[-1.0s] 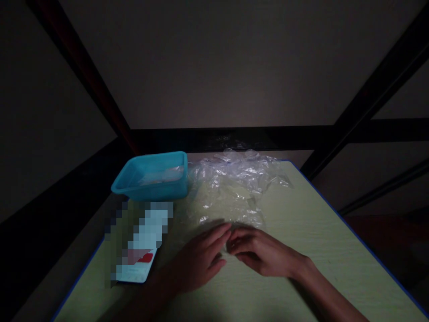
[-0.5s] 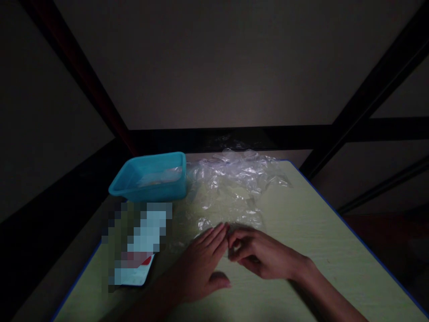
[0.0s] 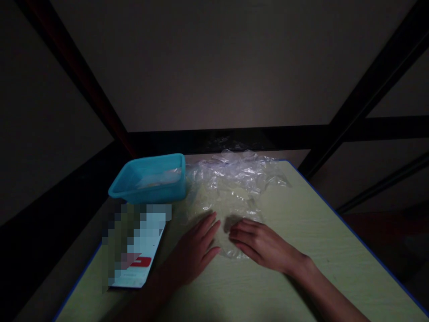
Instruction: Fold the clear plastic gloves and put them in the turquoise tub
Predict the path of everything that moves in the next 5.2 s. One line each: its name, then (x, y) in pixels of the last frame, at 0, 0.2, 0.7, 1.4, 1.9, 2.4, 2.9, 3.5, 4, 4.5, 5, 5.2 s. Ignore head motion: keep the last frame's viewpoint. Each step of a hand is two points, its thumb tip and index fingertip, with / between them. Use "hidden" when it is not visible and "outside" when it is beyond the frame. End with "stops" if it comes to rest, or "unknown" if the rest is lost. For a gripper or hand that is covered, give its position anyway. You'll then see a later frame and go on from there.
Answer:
clear plastic glove: (225, 224) (226, 224) (229, 254) (236, 261) (236, 265) (236, 265) (232, 270) (236, 266) (240, 264) (243, 265) (241, 262) (241, 261)
left hand: (215, 247)/(223, 224) (213, 241)/(220, 222) (218, 245)/(227, 241) (227, 264)/(234, 253) (223, 250)/(230, 250) (211, 231)/(220, 215) (212, 230)/(218, 235) (214, 239)/(223, 247) (213, 260)/(233, 241) (218, 267)/(232, 243) (213, 241)/(222, 233) (209, 235)/(219, 229)
right hand: (234, 245)/(227, 243) (232, 250)/(224, 244) (232, 271)/(236, 280) (238, 224)/(226, 212) (237, 225)/(222, 220) (234, 224)/(221, 219) (233, 230)/(224, 224) (240, 228)/(240, 233) (256, 227)/(246, 229) (266, 227)/(261, 235) (258, 227)/(245, 228) (266, 233)/(258, 241)

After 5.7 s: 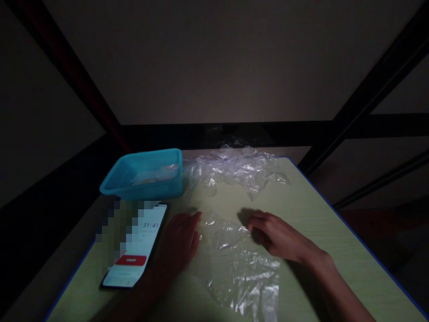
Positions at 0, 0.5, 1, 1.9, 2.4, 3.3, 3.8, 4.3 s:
clear plastic glove: (235, 259) (234, 263) (238, 263) (244, 264) (242, 263) (242, 263) (239, 264) (240, 267)
left hand: (191, 229)/(203, 217) (192, 230)/(203, 209) (190, 230)/(202, 216) (203, 247)/(222, 241) (202, 244)/(221, 238) (213, 252)/(235, 241) (208, 245)/(227, 237) (206, 237)/(218, 235)
right hand: (262, 235)/(249, 237) (250, 246)/(241, 252) (249, 243)/(237, 227) (239, 240)/(230, 218) (237, 233)/(231, 216) (258, 231)/(244, 215) (256, 238)/(240, 233) (281, 275)/(271, 286)

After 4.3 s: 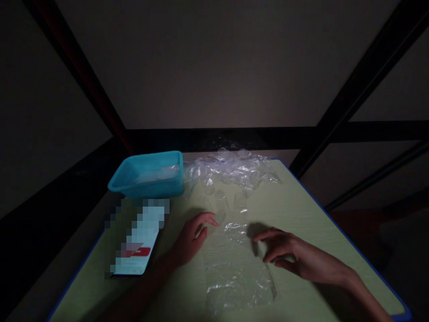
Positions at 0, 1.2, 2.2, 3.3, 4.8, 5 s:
clear plastic glove: (236, 254) (235, 252) (235, 246) (225, 206) stops
left hand: (206, 229)/(216, 227) (211, 238)/(229, 230) (213, 237)/(229, 231) (204, 209)/(209, 207) (207, 221)/(201, 203) (209, 221)/(201, 203)
right hand: (272, 259)/(263, 268) (264, 262)/(266, 270) (269, 255)/(260, 257) (249, 199)/(249, 204) (246, 214)/(247, 197) (247, 214)/(248, 196)

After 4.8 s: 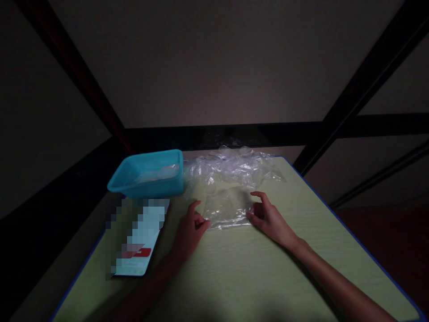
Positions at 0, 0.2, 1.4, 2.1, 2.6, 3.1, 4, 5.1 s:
clear plastic glove: (227, 207) (227, 208) (227, 209) (227, 209) (229, 209) (228, 210) (235, 218) (232, 254)
left hand: (208, 221)/(202, 203) (210, 221)/(202, 202) (222, 248)/(228, 218) (219, 243)/(227, 221) (216, 234)/(222, 226) (215, 232)/(221, 227) (206, 227)/(210, 230) (214, 224)/(204, 215)
right hand: (248, 214)/(249, 196) (249, 214)/(250, 196) (233, 247)/(228, 211) (238, 245)/(229, 217) (249, 225)/(248, 227) (251, 221)/(246, 222) (261, 215)/(256, 219) (244, 228)/(240, 220)

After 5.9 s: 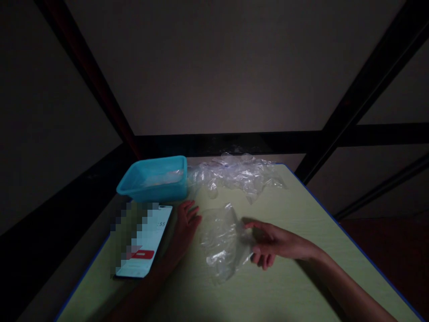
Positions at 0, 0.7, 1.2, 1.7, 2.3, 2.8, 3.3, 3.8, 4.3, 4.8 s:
clear plastic glove: (225, 241) (226, 237) (223, 233) stops
left hand: (197, 215)/(191, 205) (202, 228)/(205, 209) (203, 227)/(206, 209) (204, 226)/(207, 210) (204, 226)/(207, 210) (205, 227)/(208, 211) (204, 226)/(207, 210) (204, 227)/(208, 211) (204, 226)/(207, 211) (206, 227)/(211, 212)
right hand: (252, 250)/(243, 231) (251, 229)/(245, 227) (247, 210)/(241, 209) (234, 194)/(230, 194) (232, 197)/(227, 191) (229, 203)/(225, 194) (230, 200)/(225, 195) (246, 230)/(236, 219) (249, 241)/(235, 220) (250, 236)/(237, 222)

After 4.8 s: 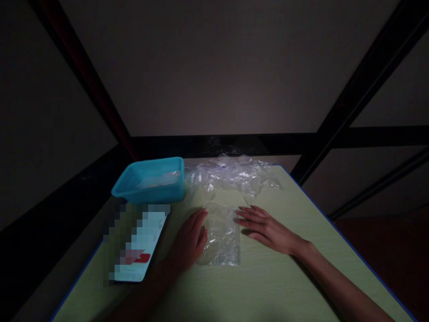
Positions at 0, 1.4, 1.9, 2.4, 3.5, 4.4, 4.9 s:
clear plastic glove: (220, 235) (220, 235) (220, 235) (221, 234) (222, 229) (226, 234) (227, 231)
left hand: (203, 229)/(209, 214) (214, 252)/(226, 235) (217, 274)/(226, 231) (216, 275)/(230, 238) (215, 263)/(228, 245) (199, 253)/(212, 237) (201, 242)/(209, 225)
right hand: (246, 237)/(234, 223) (239, 265)/(244, 269) (239, 266)/(245, 270) (242, 259)/(243, 266) (240, 253)/(234, 248) (250, 252)/(241, 249) (247, 235)/(253, 248)

